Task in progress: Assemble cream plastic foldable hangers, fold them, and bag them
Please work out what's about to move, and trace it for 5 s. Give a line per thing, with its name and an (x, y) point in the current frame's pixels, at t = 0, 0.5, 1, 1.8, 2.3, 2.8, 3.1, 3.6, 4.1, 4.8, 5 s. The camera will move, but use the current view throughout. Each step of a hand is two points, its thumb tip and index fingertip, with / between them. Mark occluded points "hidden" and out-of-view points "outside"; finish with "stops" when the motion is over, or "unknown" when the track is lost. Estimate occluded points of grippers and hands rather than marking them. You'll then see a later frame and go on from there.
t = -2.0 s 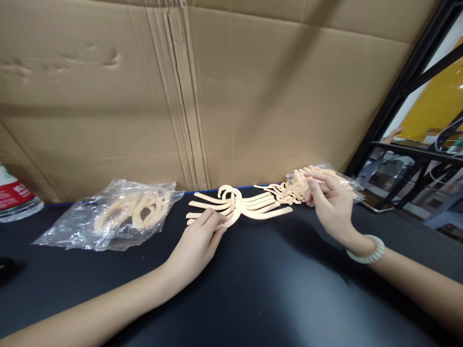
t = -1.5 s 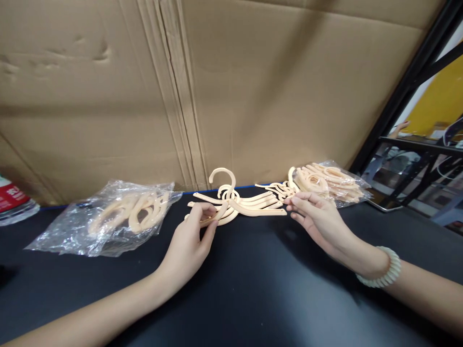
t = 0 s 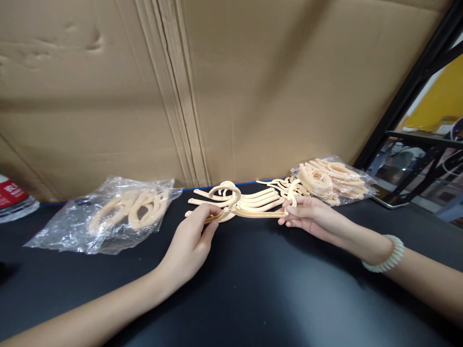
cream foldable hanger: (233, 209) (231, 209) (227, 197) (229, 238) (232, 235) (231, 230) stops
small cream hook piece: (292, 197) (295, 196) (296, 192) (296, 218) (296, 234) (302, 228) stops
left hand: (216, 220)/(221, 220) (216, 219)/(221, 219) (216, 217)/(220, 205) (227, 240)/(234, 238) (229, 242)/(236, 242) (238, 267)/(245, 272) (236, 263)/(247, 268) (237, 262)/(247, 268) (237, 263)/(247, 269) (237, 261)/(256, 256) (237, 262)/(255, 258)
right hand: (285, 208)/(286, 208) (282, 214)/(289, 212) (285, 205)/(285, 205) (278, 247)/(265, 244) (280, 236)/(278, 241) (286, 206)/(278, 204) (292, 196)/(283, 196) (300, 193)/(290, 195) (287, 208)/(277, 204) (284, 210)/(280, 212) (297, 190)/(293, 189)

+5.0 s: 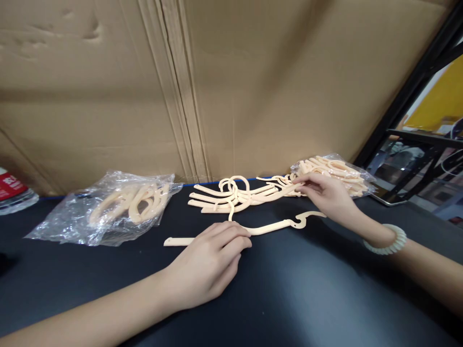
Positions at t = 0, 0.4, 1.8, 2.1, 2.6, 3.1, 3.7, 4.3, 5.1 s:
cream foldable hanger: (248, 197) (268, 165) (234, 182) (235, 183) (238, 191) (240, 193) (244, 199) (243, 196) (240, 189)
small cream hook piece: hidden hidden (300, 188) (302, 161) (306, 167) (304, 182) (299, 185) (297, 186) (301, 180)
left hand: (237, 255)/(254, 251) (236, 253)/(253, 248) (213, 210)/(218, 213) (218, 212)/(221, 213) (220, 215)/(223, 218) stops
right hand: (296, 185)/(292, 185) (317, 167)/(320, 163) (298, 191)/(299, 195) (310, 177)/(316, 179) (304, 185)/(312, 185) (302, 187)/(304, 191) (300, 195)/(304, 198) (295, 198)/(300, 201) (292, 199)/(299, 197)

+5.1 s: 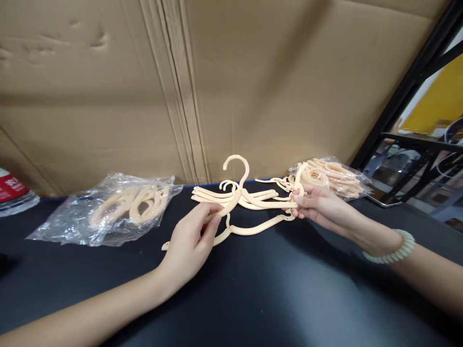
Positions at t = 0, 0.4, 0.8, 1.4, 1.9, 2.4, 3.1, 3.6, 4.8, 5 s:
cream foldable hanger: (239, 191) (234, 187) (234, 185) (218, 239) (231, 246) (231, 240) (235, 239) stops
small cream hook piece: (299, 182) (306, 182) (317, 182) (292, 236) (309, 232) (307, 235) (309, 234) (318, 241) stops
left hand: (220, 216)/(224, 216) (217, 216)/(218, 214) (212, 213)/(215, 211) (200, 262)/(201, 253) (196, 269)/(213, 273) (192, 260)/(206, 251) (192, 260)/(211, 254) (194, 267)/(220, 258) (197, 267)/(220, 262) (197, 266)/(221, 262)
right hand: (290, 200)/(296, 199) (300, 180)/(298, 184) (314, 171)/(316, 175) (299, 192)/(300, 196) (295, 239)/(301, 238) (283, 244)/(270, 227) (289, 237)/(285, 235) (297, 192)/(293, 195) (299, 190)/(302, 193) (297, 190)/(298, 187)

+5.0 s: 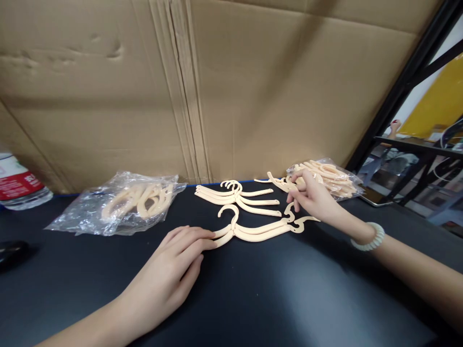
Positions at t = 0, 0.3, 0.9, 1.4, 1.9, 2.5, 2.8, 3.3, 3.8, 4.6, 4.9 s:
cream foldable hanger: (237, 200) (237, 200) (240, 198) (242, 185) (229, 195) (220, 209) (220, 210) (223, 214) (225, 219) (227, 225) (227, 224)
small cream hook piece: (284, 184) (282, 191) (292, 192) (290, 170) (289, 173) (282, 174) (288, 174) (293, 195) (291, 200) stops
left hand: (200, 252)/(221, 250) (201, 253)/(221, 249) (202, 254)/(220, 251) (194, 245)/(204, 226) (196, 236)/(198, 217) (195, 241)/(204, 239) (194, 241)/(202, 241) (195, 241)/(203, 242) (195, 241)/(205, 242) stops
right hand: (292, 188)/(292, 185) (288, 202)/(274, 209) (279, 201)/(281, 204) (292, 185)/(292, 186) (288, 192)/(290, 191) (294, 184)/(283, 188) (293, 185)/(290, 181) (281, 212)/(284, 206) (284, 216)/(284, 217) (283, 218)/(289, 217) (280, 217)/(288, 215)

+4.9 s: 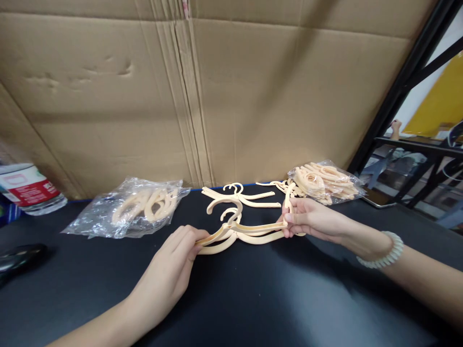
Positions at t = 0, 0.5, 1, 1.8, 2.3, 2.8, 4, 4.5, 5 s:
cream foldable hanger: (229, 226) (219, 213) (231, 232) (235, 263) (232, 243) (238, 232) stops
small cream hook piece: (288, 203) (291, 196) (295, 206) (303, 240) (315, 270) (298, 233) (305, 225) stops
left hand: (197, 245)/(210, 244) (206, 245)/(208, 235) (205, 249)/(206, 244) (210, 277)/(216, 278) (208, 259)/(210, 268) (207, 257)/(225, 246) (209, 268)/(227, 270) (210, 266)/(228, 269) (209, 269)/(226, 275)
right hand: (280, 219)/(289, 217) (277, 212)/(282, 210) (304, 182)/(302, 190) (284, 242)/(301, 250) (281, 266)/(287, 249) (287, 235)/(292, 235) (269, 277)/(264, 275) (270, 271)/(264, 271) (269, 271)/(264, 271)

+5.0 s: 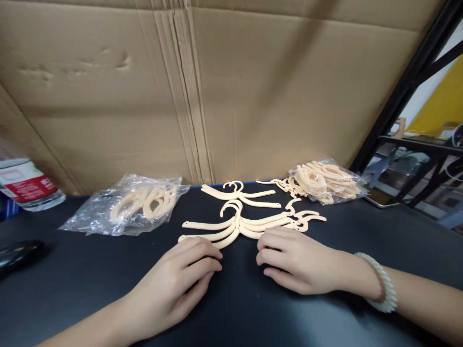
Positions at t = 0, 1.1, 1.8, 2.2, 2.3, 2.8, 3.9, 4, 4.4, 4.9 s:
cream foldable hanger: (241, 197) (240, 196) (247, 176) (228, 217) (226, 220) (235, 221) (234, 222) (235, 223) (231, 219) (228, 220)
small cream hook piece: hidden hidden hidden hidden hidden (295, 185) (292, 181) (292, 175) (291, 186) (286, 183)
left hand: (207, 269)/(225, 275) (209, 271)/(227, 277) (196, 254)/(212, 252) (198, 244)/(200, 221) (203, 251)/(209, 235) (203, 253)/(211, 245) (203, 252)/(211, 246) (203, 254)/(211, 247) (201, 250)/(211, 246) (201, 249)/(212, 245)
right hand: (268, 271)/(263, 271) (275, 207)/(274, 207) (287, 192)/(296, 193) (281, 211)/(291, 210) (280, 214)/(290, 213) (301, 184)/(297, 186) (299, 188)/(285, 184) (301, 179)/(290, 175) (304, 175)/(298, 186) (286, 202)/(284, 185)

